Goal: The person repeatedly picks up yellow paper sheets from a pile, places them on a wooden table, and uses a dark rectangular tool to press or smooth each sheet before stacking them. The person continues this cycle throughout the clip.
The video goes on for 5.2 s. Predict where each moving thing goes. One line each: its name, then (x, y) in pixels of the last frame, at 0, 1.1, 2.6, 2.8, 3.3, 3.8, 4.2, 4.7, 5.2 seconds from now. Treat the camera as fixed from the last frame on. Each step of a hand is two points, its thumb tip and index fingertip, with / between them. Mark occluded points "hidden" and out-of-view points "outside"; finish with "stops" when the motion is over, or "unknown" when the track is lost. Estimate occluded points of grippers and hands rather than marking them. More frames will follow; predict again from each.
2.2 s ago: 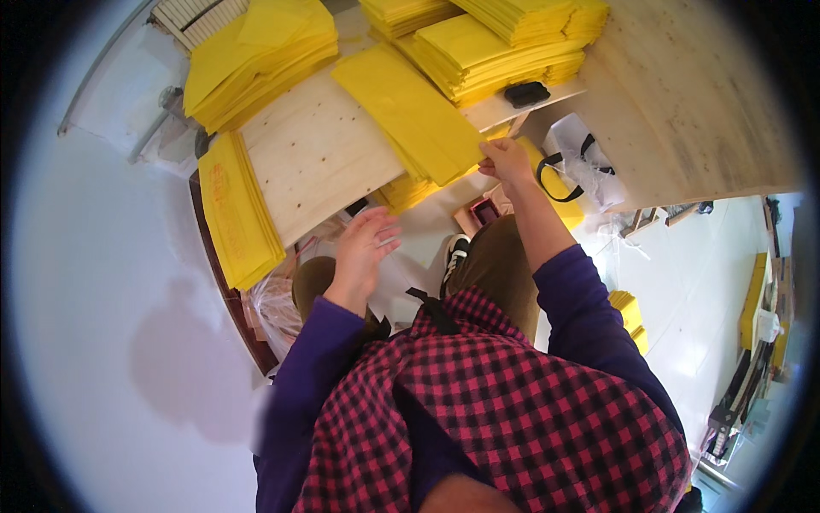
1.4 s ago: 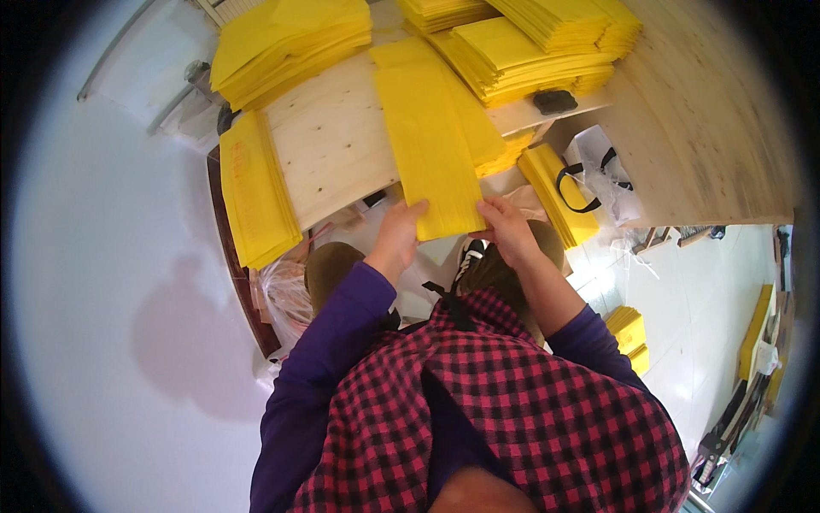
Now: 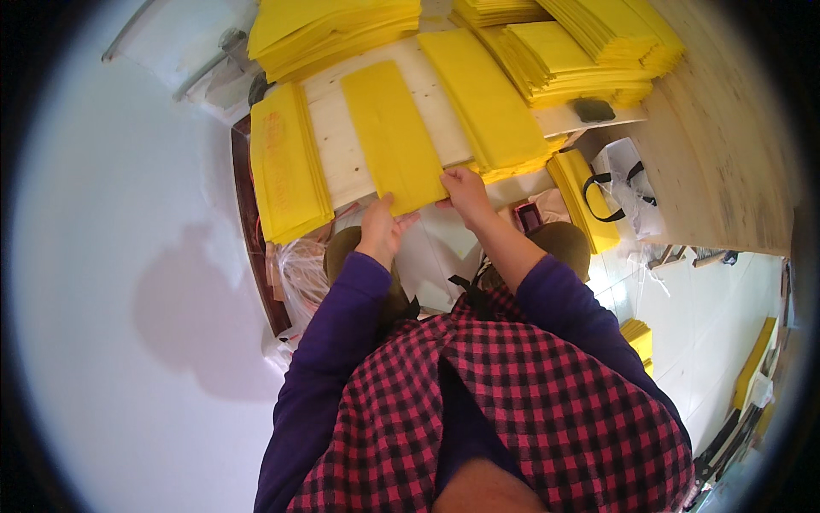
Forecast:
yellow paper sheet: (391, 133) (384, 135) (373, 138) (373, 136) (386, 136) stops
long dark red wooden stamp: (529, 218) (529, 218) (533, 243) (534, 243) (539, 235) (625, 211) (613, 121) (418, 110) (405, 119)
left hand: (389, 194)/(398, 190) (369, 200)/(381, 198) (358, 209)/(367, 205) (360, 207)/(369, 203) (364, 201)/(380, 196) (379, 197)/(390, 196) (394, 192)/(401, 190) (401, 194)/(409, 193) (404, 195)/(414, 194)
right hand: (442, 173)/(439, 176) (587, 250)/(584, 254) (537, 250)/(536, 251) (539, 248)/(538, 252) (546, 248)/(552, 247) (631, 223)/(638, 222) (644, 119)/(649, 121) (410, 101)/(428, 103) (390, 109)/(410, 110)

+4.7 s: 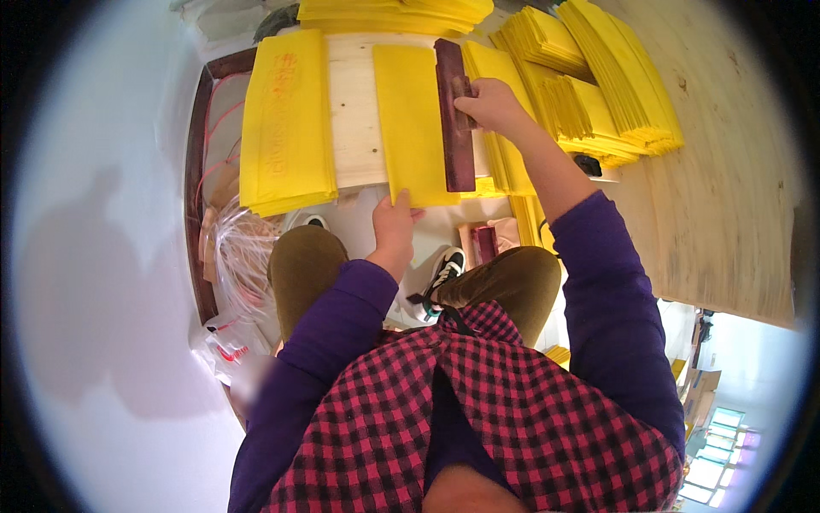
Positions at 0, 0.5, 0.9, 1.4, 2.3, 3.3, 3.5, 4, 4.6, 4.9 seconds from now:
yellow paper sheet: (414, 123) (409, 125) (408, 125) (405, 126) (411, 125) (411, 133) (404, 132) (391, 117) (259, 109) (267, 117)
long dark red wooden stamp: (455, 113) (429, 115) (426, 118) (421, 120) (434, 109) (518, 182) (525, 184) (534, 188) (504, 177) (498, 174)
left hand: (404, 190)/(411, 192) (409, 192)/(418, 194) (409, 193)/(417, 196) (409, 194)/(417, 196) (407, 194)/(414, 194) (374, 156)/(377, 156) (378, 125)/(377, 129) (382, 92)/(383, 89) (240, 92)/(249, 85) (247, 102)/(255, 95)
right hand: (459, 102)/(470, 110) (427, 100)/(443, 109) (423, 105)/(440, 109) (420, 108)/(432, 112) (438, 93)/(449, 101) (517, 179)/(515, 182) (523, 184)/(520, 185) (528, 191)/(526, 190) (503, 181)/(505, 183) (499, 177)/(504, 182)

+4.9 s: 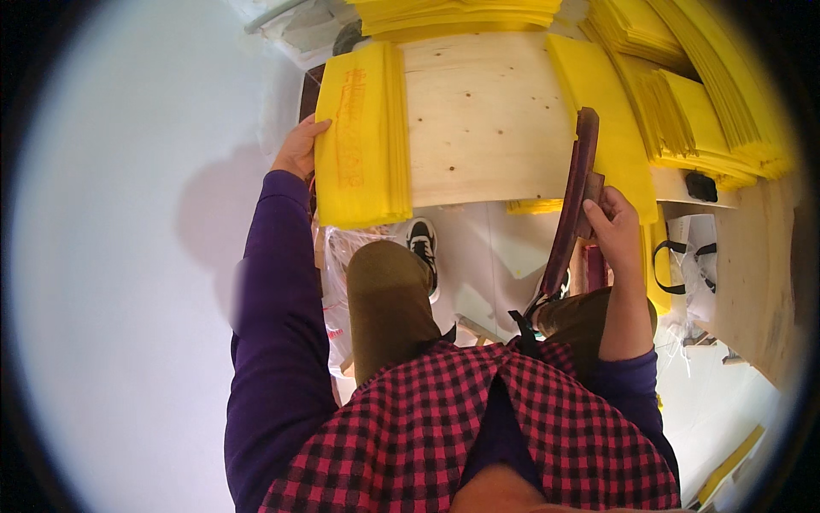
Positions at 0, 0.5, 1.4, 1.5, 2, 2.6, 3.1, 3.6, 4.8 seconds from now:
long dark red wooden stamp: (577, 201) (578, 202) (585, 204) (584, 203) (583, 204) (589, 207) (593, 213) (583, 214) (581, 221)
left hand: (329, 121)/(339, 112) (336, 113)/(339, 106) (323, 107)/(321, 107) (319, 107)/(328, 109) (313, 108)/(333, 110) (323, 160)/(334, 153) (326, 186)/(331, 180) (353, 197)/(341, 200) (344, 186)/(340, 187)
right hand: (588, 201)/(594, 207) (587, 206)/(593, 208) (595, 207)/(601, 211) (595, 208)/(601, 212) (594, 207)/(598, 211) (600, 207)/(603, 211) (609, 213)/(606, 214) (598, 211)/(598, 214) (596, 221)/(593, 224)

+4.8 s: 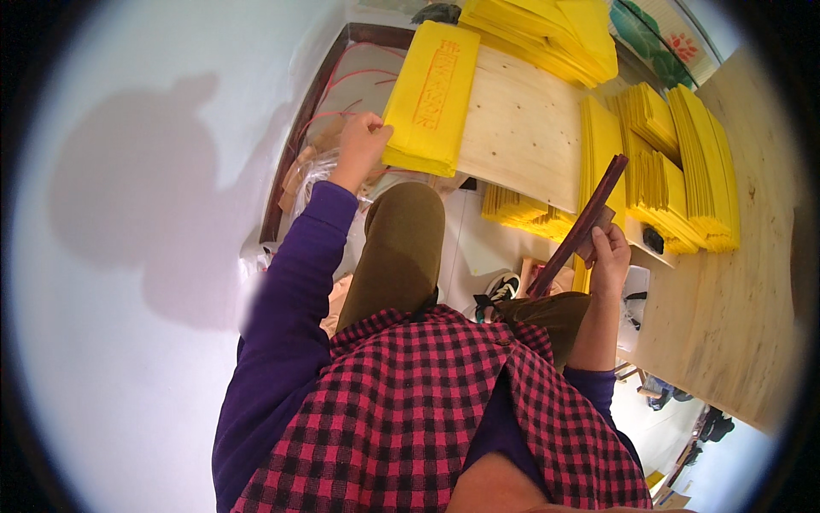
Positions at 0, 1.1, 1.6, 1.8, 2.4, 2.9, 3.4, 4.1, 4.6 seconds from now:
long dark red wooden stamp: (586, 224) (587, 228) (587, 229) (586, 229) (603, 239) (621, 257) (622, 262) (620, 259) (617, 256)
yellow paper sheet: (600, 151) (600, 151) (600, 151) (600, 151) (600, 151) (600, 151) (599, 179) (543, 145) (521, 139)
left hand: (388, 128)/(379, 128) (390, 129)/(383, 133) (387, 123)/(368, 106) (392, 127)/(377, 109) (389, 113)/(371, 89) (576, 182)/(573, 182) (597, 189)/(588, 192) (529, 156)/(523, 154) (505, 151)/(498, 147)
right hand: (597, 226)/(593, 229) (597, 230)/(595, 231) (598, 231)/(596, 234) (598, 233)/(596, 238) (614, 242)/(609, 245) (634, 265)/(631, 255) (632, 269)/(629, 259) (629, 266)/(629, 255) (628, 263)/(627, 250)

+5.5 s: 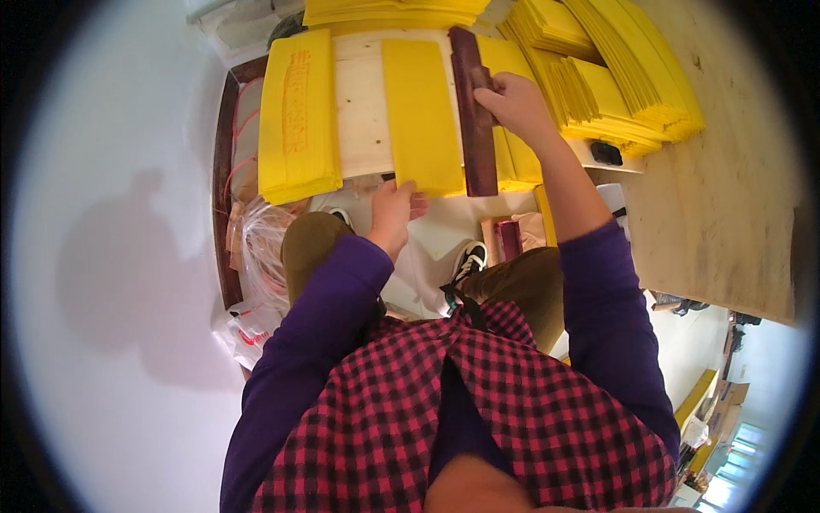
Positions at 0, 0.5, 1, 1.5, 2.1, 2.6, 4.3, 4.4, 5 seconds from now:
long dark red wooden stamp: (477, 110) (434, 105) (430, 110) (430, 112) (431, 112) (490, 106) (516, 164) (515, 164) (504, 160)
yellow paper sheet: (422, 117) (414, 114) (415, 116) (416, 116) (417, 116) (421, 114) (303, 84) (294, 84) (284, 111)
left hand: (411, 182)/(417, 183) (415, 186)/(421, 188) (417, 186)/(424, 188) (418, 184)/(423, 185) (418, 184)/(424, 184) (413, 176)/(419, 173) (296, 59)/(304, 52) (284, 61)/(293, 55) (266, 86)/(266, 89)
right hand: (479, 94)/(491, 97) (429, 88)/(445, 88) (422, 93)/(437, 93) (424, 93)/(437, 93) (424, 93)/(436, 92) (499, 88)/(499, 95) (525, 162)/(525, 160) (524, 162)/(523, 160) (513, 158)/(513, 159)

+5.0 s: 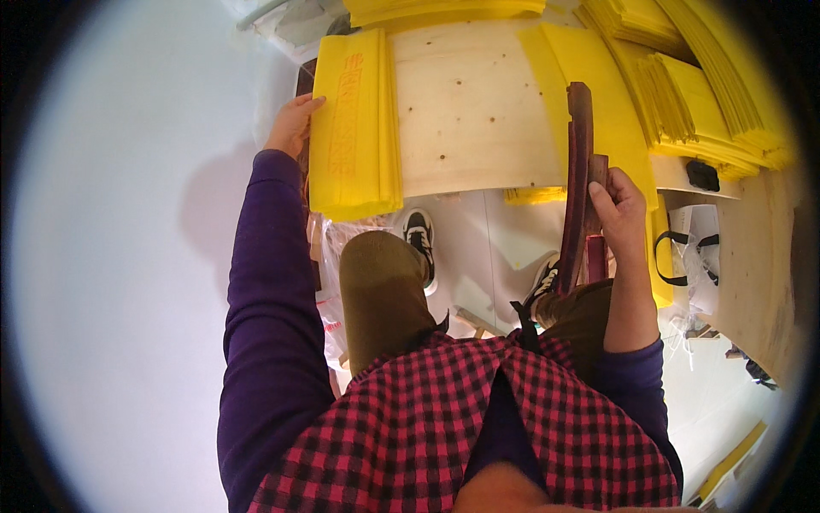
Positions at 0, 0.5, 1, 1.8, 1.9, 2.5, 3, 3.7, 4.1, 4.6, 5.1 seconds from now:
long dark red wooden stamp: (582, 186) (590, 190) (627, 191) (680, 225) (683, 228) (682, 230) (679, 223) (677, 221) (675, 221) (673, 217) (664, 212)
yellow paper sheet: (564, 100) (564, 100) (564, 100) (605, 127) (607, 128) (618, 133) (617, 126) (636, 136) (640, 144) (644, 147) (564, 143)
left hand: (322, 97)/(325, 97) (300, 126)/(324, 118) (324, 100)/(322, 88) (545, 94)/(538, 95) (549, 91)/(545, 91) (555, 89)/(557, 79) (537, 31)/(543, 34) (548, 66)/(528, 49) (570, 111)/(556, 109) (572, 107)/(563, 107) (477, 111)/(482, 115)
right hand: (592, 185)/(593, 184) (601, 186)/(601, 183) (642, 190)/(637, 185) (693, 229)/(688, 225) (695, 232)/(689, 228) (695, 230)/(689, 226) (690, 227)/(687, 219) (688, 223)/(684, 217) (689, 222)/(683, 222) (687, 216)/(680, 216) (679, 208)/(673, 213)

